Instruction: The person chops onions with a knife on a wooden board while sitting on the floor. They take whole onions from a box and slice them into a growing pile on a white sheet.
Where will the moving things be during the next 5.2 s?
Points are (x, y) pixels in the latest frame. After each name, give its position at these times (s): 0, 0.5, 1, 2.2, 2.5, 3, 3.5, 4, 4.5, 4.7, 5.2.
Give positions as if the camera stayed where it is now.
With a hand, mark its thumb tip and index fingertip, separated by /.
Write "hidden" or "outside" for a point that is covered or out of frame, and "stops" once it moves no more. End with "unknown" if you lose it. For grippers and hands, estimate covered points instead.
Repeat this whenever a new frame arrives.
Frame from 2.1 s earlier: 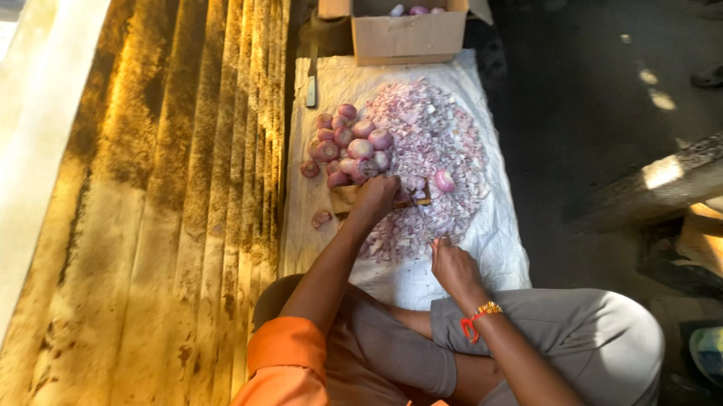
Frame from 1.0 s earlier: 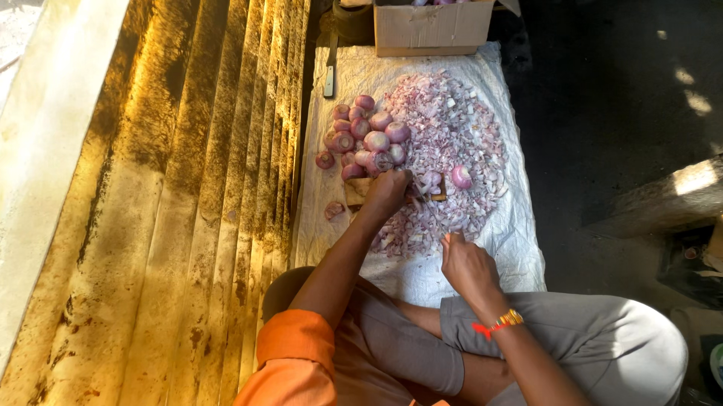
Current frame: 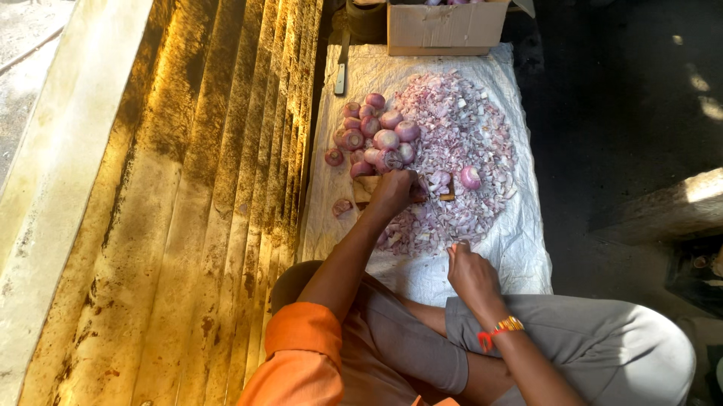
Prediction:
long knife with orange handle: (441, 223) (439, 220) (438, 222) (435, 221) (433, 220) (435, 227) (457, 208) (459, 207) (455, 206) (458, 218) (459, 221)
left hand: (419, 194)/(413, 189) (415, 191)/(413, 190) (417, 194)/(412, 192) (417, 195)/(412, 190) (412, 192)/(410, 189) (404, 152)/(404, 148) (419, 137)/(419, 131) (421, 142)/(418, 139) (417, 142)/(415, 138) (413, 143)/(412, 139) (417, 147)/(415, 143)
right hand: (449, 248)/(461, 255) (447, 243)/(458, 250) (445, 242)/(455, 249) (447, 251)/(457, 259) (442, 246)/(451, 252) (439, 254)/(448, 258) (461, 240)/(471, 243) (463, 236)/(473, 243) (460, 235)/(468, 242) (462, 250)/(472, 257) (457, 249)/(466, 254)

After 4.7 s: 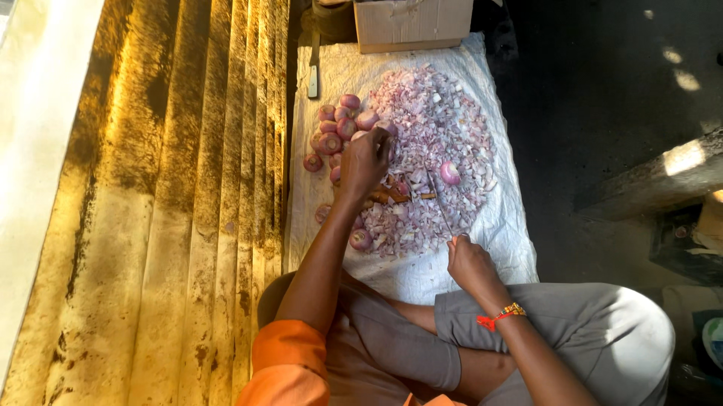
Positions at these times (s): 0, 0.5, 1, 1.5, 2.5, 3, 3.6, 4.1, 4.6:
long knife with orange handle: (443, 213) (444, 216) (421, 220) (415, 224) (430, 226) (438, 227) (462, 204) (439, 222) (452, 199)
peeled red onion half: (450, 173) (450, 173) (450, 173) (450, 173) hidden hidden (394, 171) (399, 174) (412, 189)
left hand: (389, 143)/(388, 140) (394, 147)/(391, 144) (396, 147)/(388, 154) (424, 158)/(421, 153) (471, 183)/(472, 172) (461, 150)/(458, 159) (404, 178)/(396, 164) (411, 189)/(400, 163) (416, 200)/(415, 182)
right hand: (449, 244)/(460, 250) (444, 244)/(453, 248) (425, 248)/(432, 254) (417, 248)/(425, 254) (421, 264)/(426, 265) (439, 241)/(446, 244) (471, 233)/(478, 237) (451, 245)/(460, 248) (464, 235)/(472, 238)

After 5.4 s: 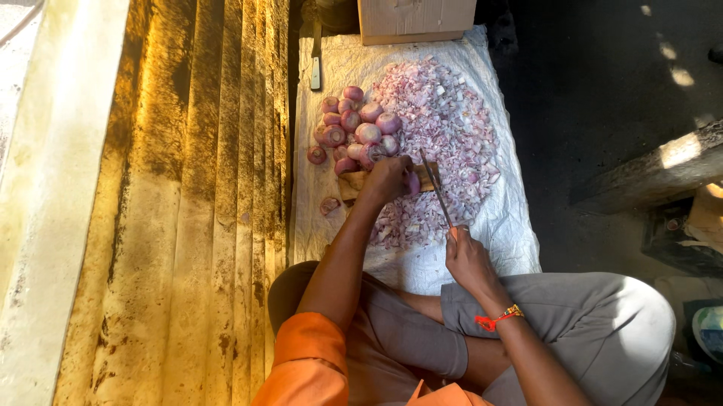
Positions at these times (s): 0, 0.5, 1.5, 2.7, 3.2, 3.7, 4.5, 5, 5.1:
peeled red onion half: (411, 182) (417, 183) (422, 180) stops
left hand: (410, 186)/(409, 171) (414, 183)/(414, 174) (414, 177)/(414, 174) stops

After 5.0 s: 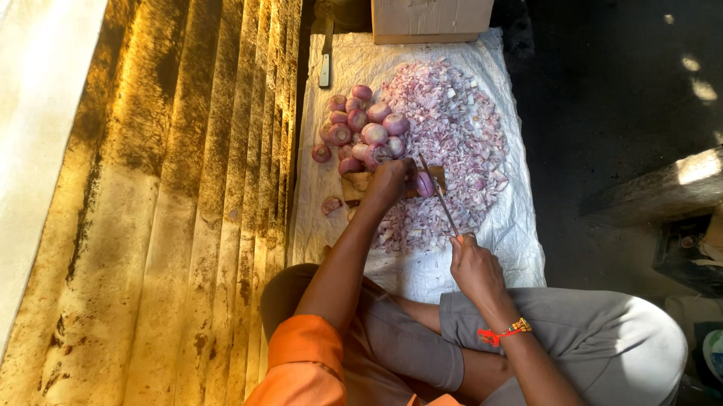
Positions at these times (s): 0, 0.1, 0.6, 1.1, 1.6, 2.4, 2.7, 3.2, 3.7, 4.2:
left hand: (410, 177)/(414, 172) (413, 181)/(418, 169) (422, 188)/(420, 176) (416, 188)/(428, 172) (417, 182)/(421, 178) (414, 182)/(416, 182) stops

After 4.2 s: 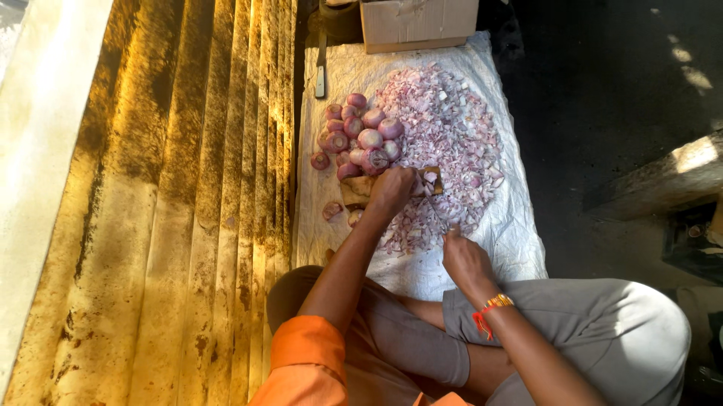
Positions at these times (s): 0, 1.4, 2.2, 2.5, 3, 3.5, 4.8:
long knife with orange handle: (435, 208) (430, 211) (434, 215) (430, 213) (432, 220) (429, 220) (417, 227)
left hand: (408, 184)/(408, 184) (411, 187)/(404, 187) (406, 187)/(403, 187) (404, 185)/(401, 187) (406, 189)/(400, 188) (405, 189)/(399, 188) (375, 160)/(378, 155)
right hand: (444, 237)/(456, 236) (440, 235)/(450, 236) (441, 242)/(453, 242) (442, 242)/(453, 241) (442, 247)/(454, 248) (440, 248)/(452, 248) (423, 254)/(433, 247)

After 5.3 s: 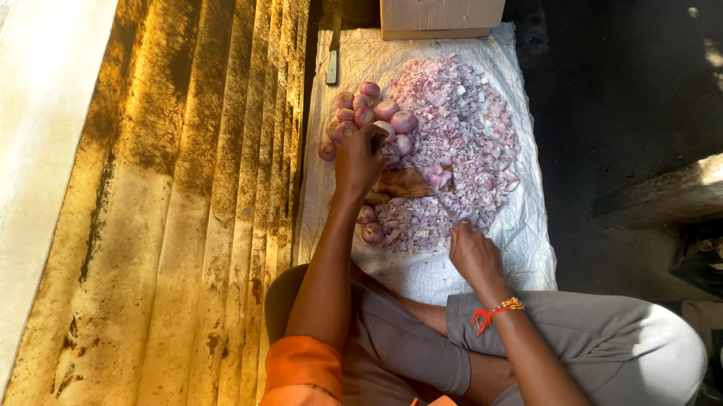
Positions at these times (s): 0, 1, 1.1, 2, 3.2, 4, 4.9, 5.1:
long knife with orange handle: (446, 208) (463, 197) (456, 203) (473, 178) (484, 175) (458, 187) (448, 204) (446, 200)
whole peeled red onion: (387, 154) (387, 154) (387, 154) (391, 146) (426, 178) stops
left hand: (381, 137)/(384, 132) (348, 128)/(345, 127) (348, 130)/(346, 127) (398, 151)/(390, 130) (427, 192)/(443, 166) (421, 182)/(426, 156) (426, 181)/(425, 168) (423, 180)/(425, 168)
right hand: (452, 230)/(462, 233) (472, 232)/(482, 237) (465, 233)/(476, 239) (477, 221)/(485, 224) (486, 218)/(494, 223) (465, 229)/(471, 227) (456, 232)/(466, 238) (455, 232)/(466, 239)

